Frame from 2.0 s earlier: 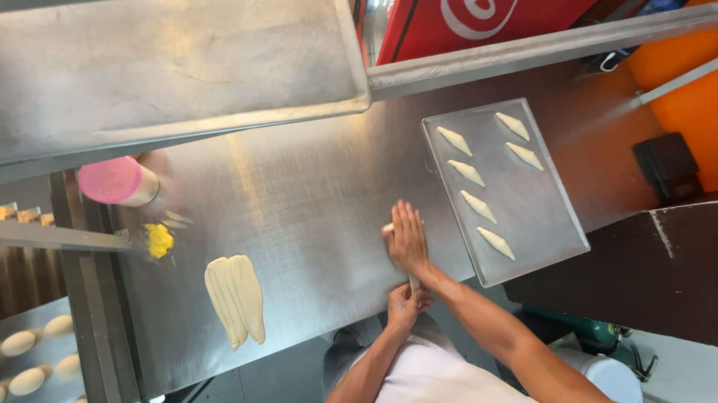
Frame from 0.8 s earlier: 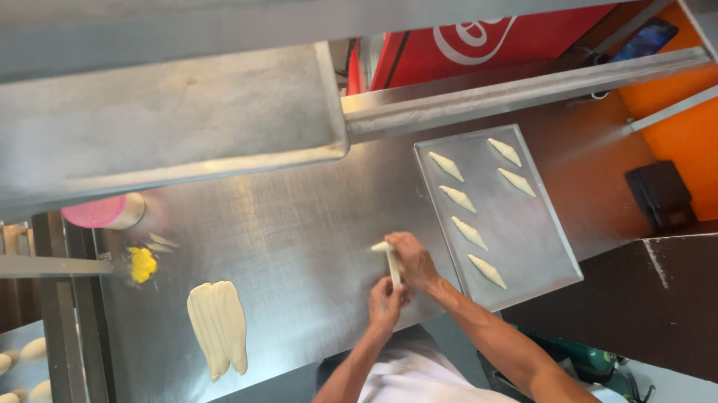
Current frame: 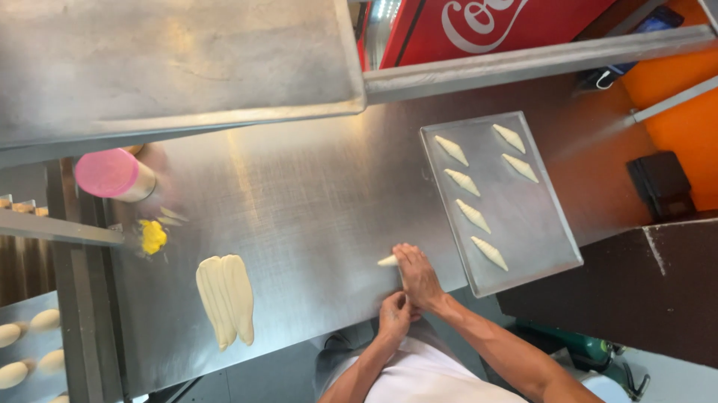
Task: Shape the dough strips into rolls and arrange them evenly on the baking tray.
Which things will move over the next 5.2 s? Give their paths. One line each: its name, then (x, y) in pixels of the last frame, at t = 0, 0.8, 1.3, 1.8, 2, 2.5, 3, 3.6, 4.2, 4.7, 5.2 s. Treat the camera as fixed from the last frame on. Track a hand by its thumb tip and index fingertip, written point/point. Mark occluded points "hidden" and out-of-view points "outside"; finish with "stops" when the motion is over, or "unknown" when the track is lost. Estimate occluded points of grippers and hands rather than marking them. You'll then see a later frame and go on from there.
pale dough strip / roll: (394, 261) (389, 230) (392, 232) (388, 228) (395, 260) (389, 235) (387, 239) (442, 248) (520, 197) stops
left hand: (412, 298)/(417, 296) (408, 286)/(413, 285) (401, 255)/(402, 254) (403, 275)/(406, 271) (403, 279)/(406, 277) (393, 252)/(392, 250) (392, 265)/(392, 261) (471, 255)/(466, 249) (531, 204)/(516, 191) (473, 243)/(462, 237) (455, 262)/(444, 255)
right hand: (396, 264)/(394, 248) (376, 228)/(384, 210) (401, 231)/(394, 217) (379, 214)/(384, 200) (395, 263)/(392, 244) (395, 224)/(392, 214) (378, 227)/(381, 214) (476, 256)/(474, 233) (551, 201)/(552, 188) (551, 199)/(555, 184) (544, 202)/(546, 189)

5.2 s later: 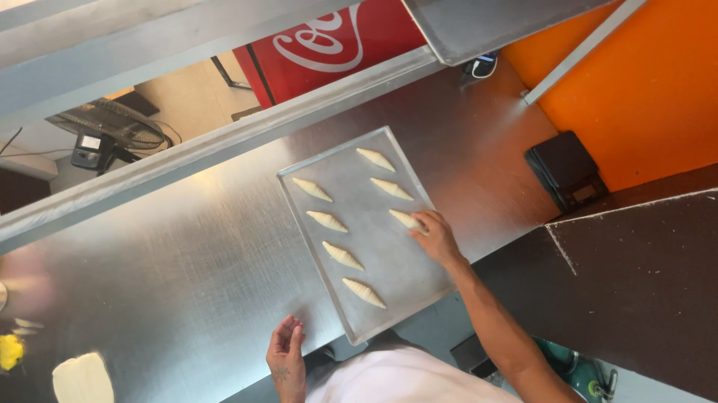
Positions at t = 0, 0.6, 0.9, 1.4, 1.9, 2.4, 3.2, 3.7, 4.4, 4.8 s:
pale dough strip / roll: (100, 382) (100, 382) (100, 382) (103, 389) (200, 342) (269, 298) (277, 297) (267, 315) (273, 299) (271, 307)
left hand: (296, 329)/(292, 319) (219, 393)/(215, 379) outside outside (185, 373)/(204, 362) (269, 313)/(274, 316) (271, 329)/(277, 330) (264, 334)/(271, 337) (264, 341)/(270, 343) (260, 358)/(272, 352)
right hand: (413, 231)/(413, 216) (381, 239)/(382, 228) (141, 374)/(130, 367) (104, 361)/(87, 362) (177, 317)/(171, 309) (228, 240)/(238, 236) (260, 273)/(255, 272) (230, 271)/(236, 255) (234, 233)/(246, 214) (230, 229)/(246, 210)

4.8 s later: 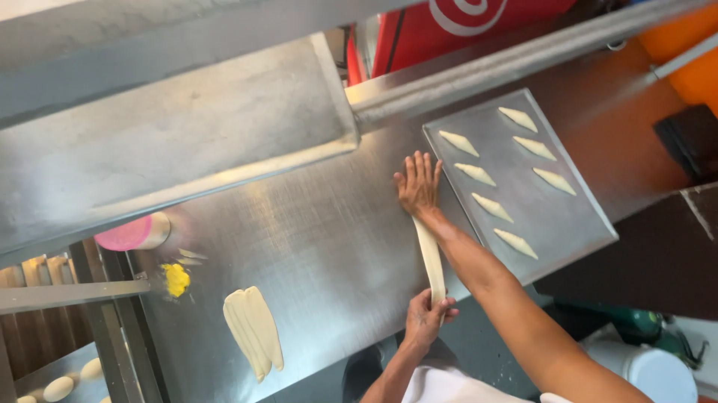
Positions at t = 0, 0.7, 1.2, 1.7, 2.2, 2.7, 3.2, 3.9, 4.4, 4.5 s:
pale dough strip / roll: (430, 254) (422, 242) (424, 258) (416, 225) (420, 269) (411, 229) (417, 270) (408, 238) (405, 234) (402, 231)
left hand: (445, 296)/(446, 293) (439, 265)/(440, 265) (446, 311)/(450, 310) (430, 268)/(435, 269) (443, 306)/(448, 312) (428, 267)/(433, 267) (438, 307)/(441, 305) (428, 297)/(435, 297) (415, 264)/(420, 265) (415, 261)/(420, 262)
right hand: (396, 176)/(407, 159) (413, 211)/(407, 198) (415, 259)/(418, 237) (396, 201)/(395, 188) (424, 271)/(416, 253) (388, 192)/(390, 180) (418, 267)/(412, 253) (389, 226)/(396, 208) (408, 238)/(401, 223) (402, 229)/(399, 211)

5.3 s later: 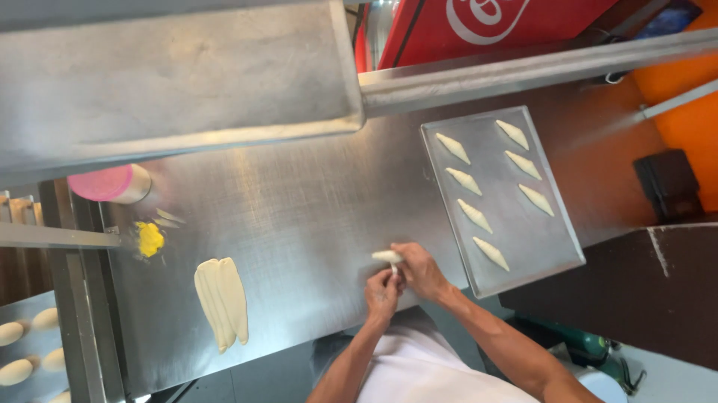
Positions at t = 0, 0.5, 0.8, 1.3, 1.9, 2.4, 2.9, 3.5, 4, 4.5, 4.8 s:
pale dough strip / roll: (389, 256) (384, 233) (383, 223) (384, 235) (377, 249) (371, 228) (374, 274) (370, 253) (367, 248) (417, 272) (520, 258)
left hand: (393, 277)/(398, 277) (389, 258)/(387, 255) (386, 275)/(384, 271) (376, 261)/(368, 249) (385, 266)/(386, 260) (386, 287)/(382, 284) (388, 292)/(385, 288) (378, 273)/(374, 269) (380, 280)/(376, 276) (435, 282)/(424, 272) (532, 265)/(525, 252)
right hand: (397, 265)/(390, 254) (385, 207)/(385, 201) (383, 190)/(388, 184) (386, 244)/(382, 230) (375, 230)/(373, 222) (363, 194)/(368, 185) (374, 279)/(370, 260) (371, 237)/(368, 230) (362, 234)/(367, 220) (433, 286)/(424, 263) (536, 264)/(533, 252)

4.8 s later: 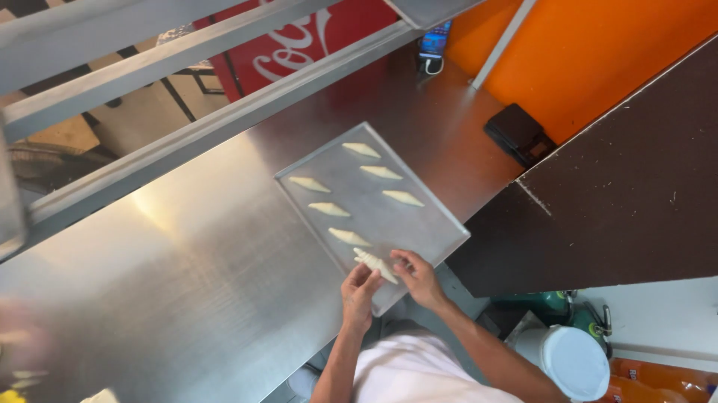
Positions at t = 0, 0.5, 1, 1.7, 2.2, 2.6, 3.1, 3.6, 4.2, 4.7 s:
pale dough strip / roll: (376, 265) (446, 206) (454, 214) (449, 207) (449, 195) (443, 192) (446, 200) (441, 203) (438, 214) (440, 201)
left hand: (379, 269)/(377, 258) (437, 224)/(427, 213) (444, 232)/(441, 222) (439, 224)/(436, 217) (442, 212)/(438, 206) (431, 211)/(427, 201) (439, 214)/(436, 203) (438, 213)/(430, 206) (433, 224)/(427, 214) (425, 221)/(406, 215)
right hand: (395, 263)/(391, 252) (454, 222)/(451, 205) (448, 223)/(447, 223) (454, 208)/(452, 210) (448, 209)/(445, 212) (449, 215)/(447, 216) (449, 201)/(446, 201) (443, 209)/(441, 209) (433, 226)/(433, 223) (437, 220)/(433, 211)

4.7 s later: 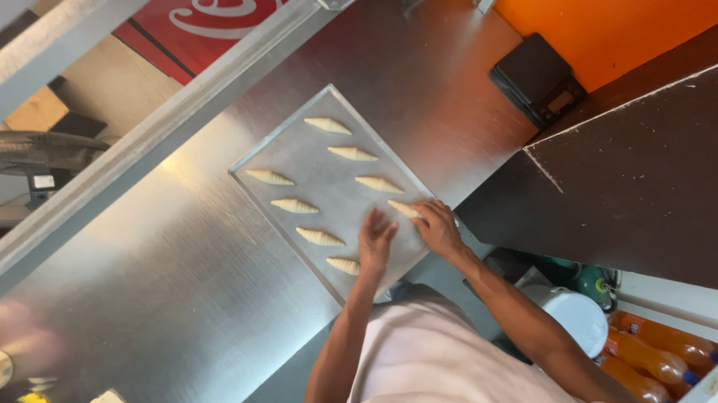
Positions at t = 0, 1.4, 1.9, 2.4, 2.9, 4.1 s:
pale dough strip / roll: (113, 397) (113, 397) (113, 397) (113, 397) outside (251, 296)
left hand: (397, 222)/(377, 210) (323, 174)/(318, 150) (285, 335)/(269, 326) outside outside (266, 318)/(274, 314)
right hand: (412, 219)/(407, 208) (409, 223)/(408, 210) (402, 229)/(404, 209) (158, 396)/(150, 397) outside (234, 267)/(226, 267)

